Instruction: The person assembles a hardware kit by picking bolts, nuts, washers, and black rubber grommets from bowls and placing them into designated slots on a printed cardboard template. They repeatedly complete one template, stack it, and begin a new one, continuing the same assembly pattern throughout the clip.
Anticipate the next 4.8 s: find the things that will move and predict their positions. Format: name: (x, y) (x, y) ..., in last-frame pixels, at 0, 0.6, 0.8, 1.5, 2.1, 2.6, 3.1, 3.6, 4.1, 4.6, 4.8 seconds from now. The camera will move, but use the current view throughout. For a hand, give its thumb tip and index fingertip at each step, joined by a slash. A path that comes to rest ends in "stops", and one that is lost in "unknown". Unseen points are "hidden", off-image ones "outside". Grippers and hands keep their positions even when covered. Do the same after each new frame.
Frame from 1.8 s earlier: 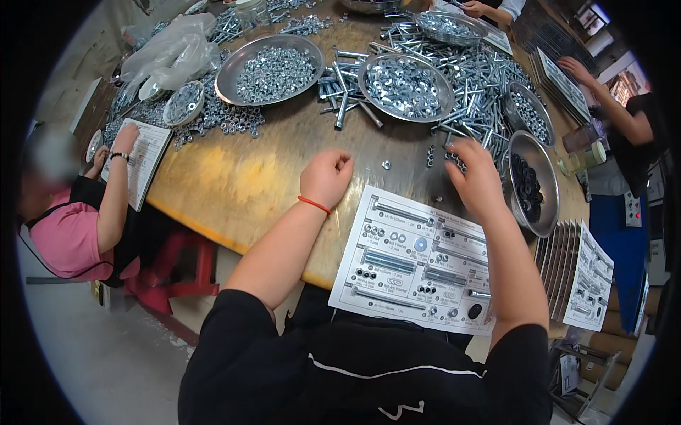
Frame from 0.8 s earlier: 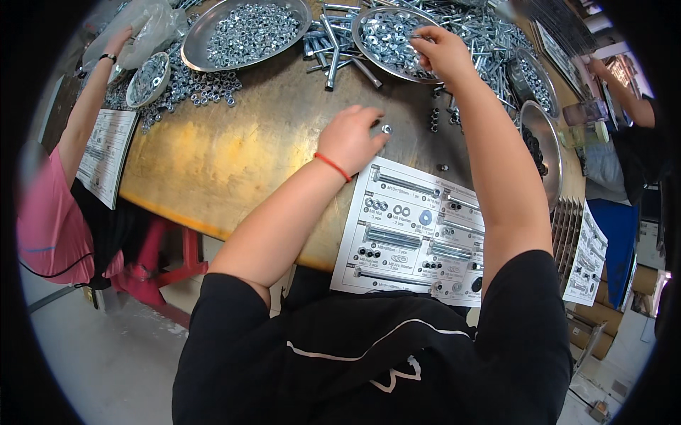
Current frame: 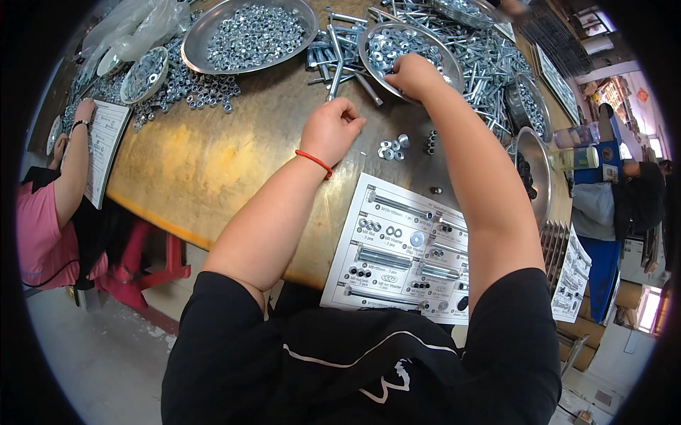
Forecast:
small stack of curved silver washers: hidden (413, 146) (407, 169) (422, 171) (406, 262) (392, 276) stops
small stack of curved silver washers: hidden hidden hidden hidden hidden hidden (408, 159) (418, 158) (409, 159) (451, 254) (438, 285)
left hand: (362, 122)/(351, 121) (364, 120)/(354, 119) (362, 119)/(352, 118) (364, 119)/(353, 117) (359, 112)/(349, 114) (359, 111)/(351, 113) (365, 115)/(354, 114) (365, 116)/(356, 116) (363, 114)/(355, 116) (354, 109)/(345, 110) (349, 104)/(340, 106)
right hand: (389, 77)/(399, 72) (414, 150)/(415, 142) (417, 175)/(416, 162) (426, 175)/(427, 169) (415, 258)/(410, 251) (415, 188)/(414, 177) (413, 159)/(418, 154) (424, 161)/(426, 154) (415, 165)/(416, 157) (445, 252)/(444, 247) (449, 289)/(444, 287)

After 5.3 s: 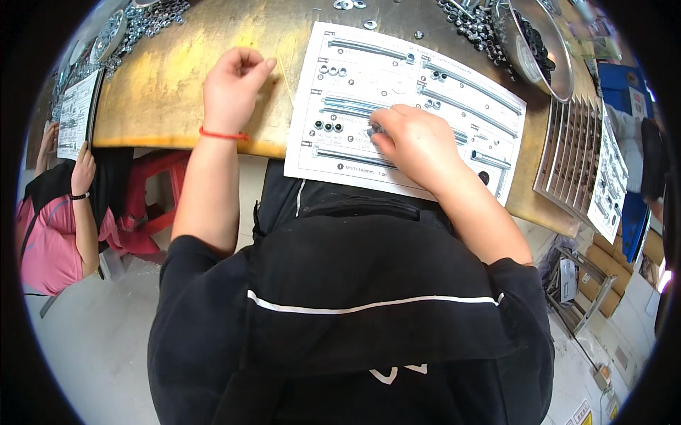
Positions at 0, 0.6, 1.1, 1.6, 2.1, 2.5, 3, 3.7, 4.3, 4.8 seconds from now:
small stack of curved silver washers: hidden hidden (369, 12) (368, 11) (504, 112) (504, 107) (511, 110) stops
left hand: (272, 60)/(264, 63) (289, 107)/(279, 108) (290, 106)/(278, 108) (284, 104)/(273, 105) (339, 136)/(326, 130) (373, 161)/(364, 155) (400, 172)/(393, 165) (458, 241)/(456, 238) (450, 250)/(455, 234) (446, 261)/(437, 254)
right hand: (382, 137)/(381, 127) (395, 98)/(394, 87) (370, 14)/(381, 19) (372, 15)/(375, 8) (507, 119)/(513, 115) (506, 119)/(509, 109) (510, 114)/(512, 108) (460, 245)/(463, 238) (506, 222)/(508, 221) (457, 177)/(467, 161)

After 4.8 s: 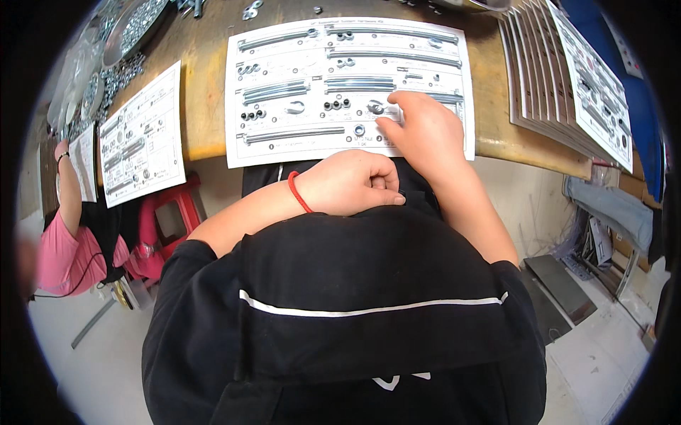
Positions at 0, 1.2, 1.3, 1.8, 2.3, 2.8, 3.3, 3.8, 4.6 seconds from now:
printed cardboard template: (337, 85) (337, 85) (337, 85) (338, 88) (330, 94) (310, 72) (482, 84) (581, 176) (585, 86)
left hand: (395, 203)/(384, 199) (330, 182)/(328, 178) (283, 142)/(282, 136) (217, 92)/(224, 84) (218, 101)/(232, 89) (140, 109)/(162, 83) outside (548, 96)/(546, 89) (555, 47)/(549, 41)
right hand: (388, 121)/(396, 103) (318, 108)/(319, 91) (350, 97)/(353, 77) (465, 107)/(476, 93) (471, 108)/(479, 91) (486, 107)/(502, 74) (597, 205)/(609, 181) (626, 252)/(625, 245) (637, 133)/(634, 131)

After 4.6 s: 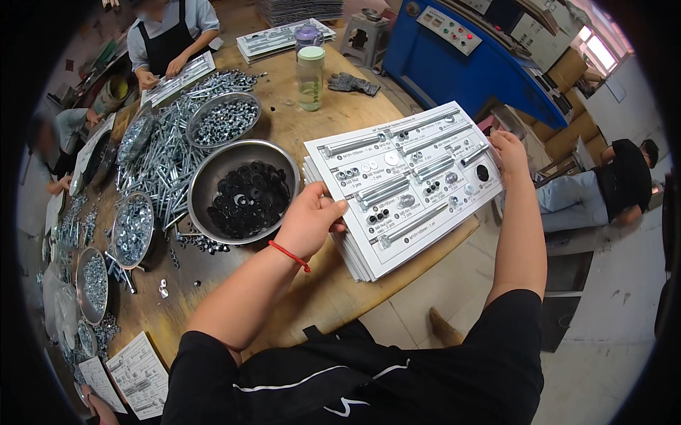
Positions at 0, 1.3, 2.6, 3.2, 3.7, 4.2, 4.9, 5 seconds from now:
printed cardboard template: (139, 377) (139, 377) (221, 333) (268, 298) (263, 304) (253, 312) stops
steel socket wrench with crossbar: hidden hidden (134, 274) (134, 274) (137, 273) (194, 326) (293, 309) (293, 310)
left hand: (344, 202)/(343, 192) (181, 367)/(180, 368) (185, 388)/(189, 390) (184, 332)/(185, 334) (139, 280)/(141, 285) (191, 323)/(203, 331) (179, 326)/(180, 323) (177, 327)/(178, 324)
right hand: (492, 135)/(490, 135) outside (251, 281)/(245, 258) (319, 249)/(315, 227) (309, 259)/(307, 241) (228, 314)/(204, 300) (305, 294)/(301, 287) (301, 293)/(298, 286)

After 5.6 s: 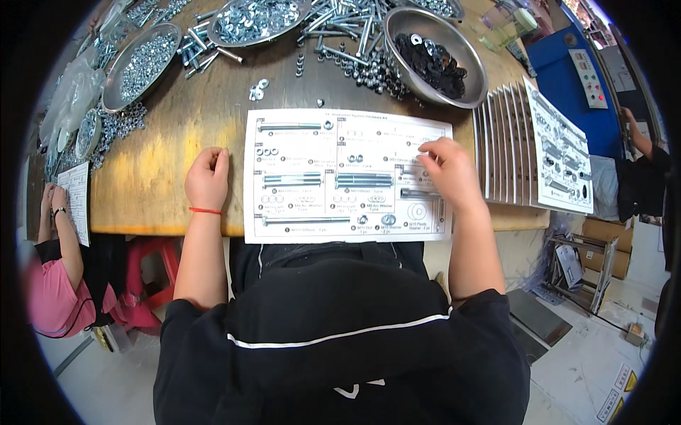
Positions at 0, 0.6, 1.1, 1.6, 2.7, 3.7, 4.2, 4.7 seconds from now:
black plastic washer: hidden hidden (437, 170) (419, 210) stops
small stack of curved silver washers: hidden hidden hidden hidden (264, 89) (278, 97) (266, 89) (260, 92)
left hand: (224, 151)/(222, 155) (227, 150)/(225, 154) (224, 147)/(223, 152) (229, 154)/(224, 147) (239, 100)/(241, 95) (238, 94)/(244, 90) stops
right hand: (423, 157)/(424, 152) (424, 68)/(426, 60) (442, 172)/(444, 163) (446, 203)/(452, 193) (271, 91)/(278, 87) (289, 107)/(290, 100) (269, 94)/(279, 87) (263, 95)/(270, 89)

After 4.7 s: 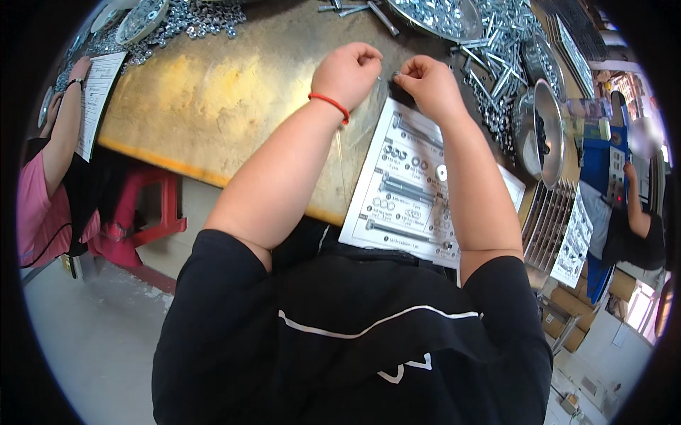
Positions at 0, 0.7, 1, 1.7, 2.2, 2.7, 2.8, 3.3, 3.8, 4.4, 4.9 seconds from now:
small stack of curved silver washers: (397, 76) (414, 212) stops
small stack of curved silver washers: hidden hidden hidden (415, 0) (429, 3) (404, 66) (399, 67) (431, 82) (459, 228) stops
left hand: (376, 62)/(376, 59) (370, 61)/(372, 57) (371, 66)/(373, 62) (375, 67)/(376, 63) (374, 63)/(376, 61) (386, 72)/(389, 68) (389, 74)/(390, 69) (383, 66)/(381, 63) (452, 234)/(455, 224) (458, 220)/(460, 207) outside
right hand: (397, 80)/(404, 78) (431, 191)/(423, 173) (445, 43)/(444, 34) (415, 7)/(417, 2) (429, 3)/(430, 2) (414, 65)/(411, 58) (407, 73)/(404, 65) (437, 81)/(435, 79) (462, 234)/(464, 231) (470, 238)/(476, 230) (501, 240)/(499, 239)

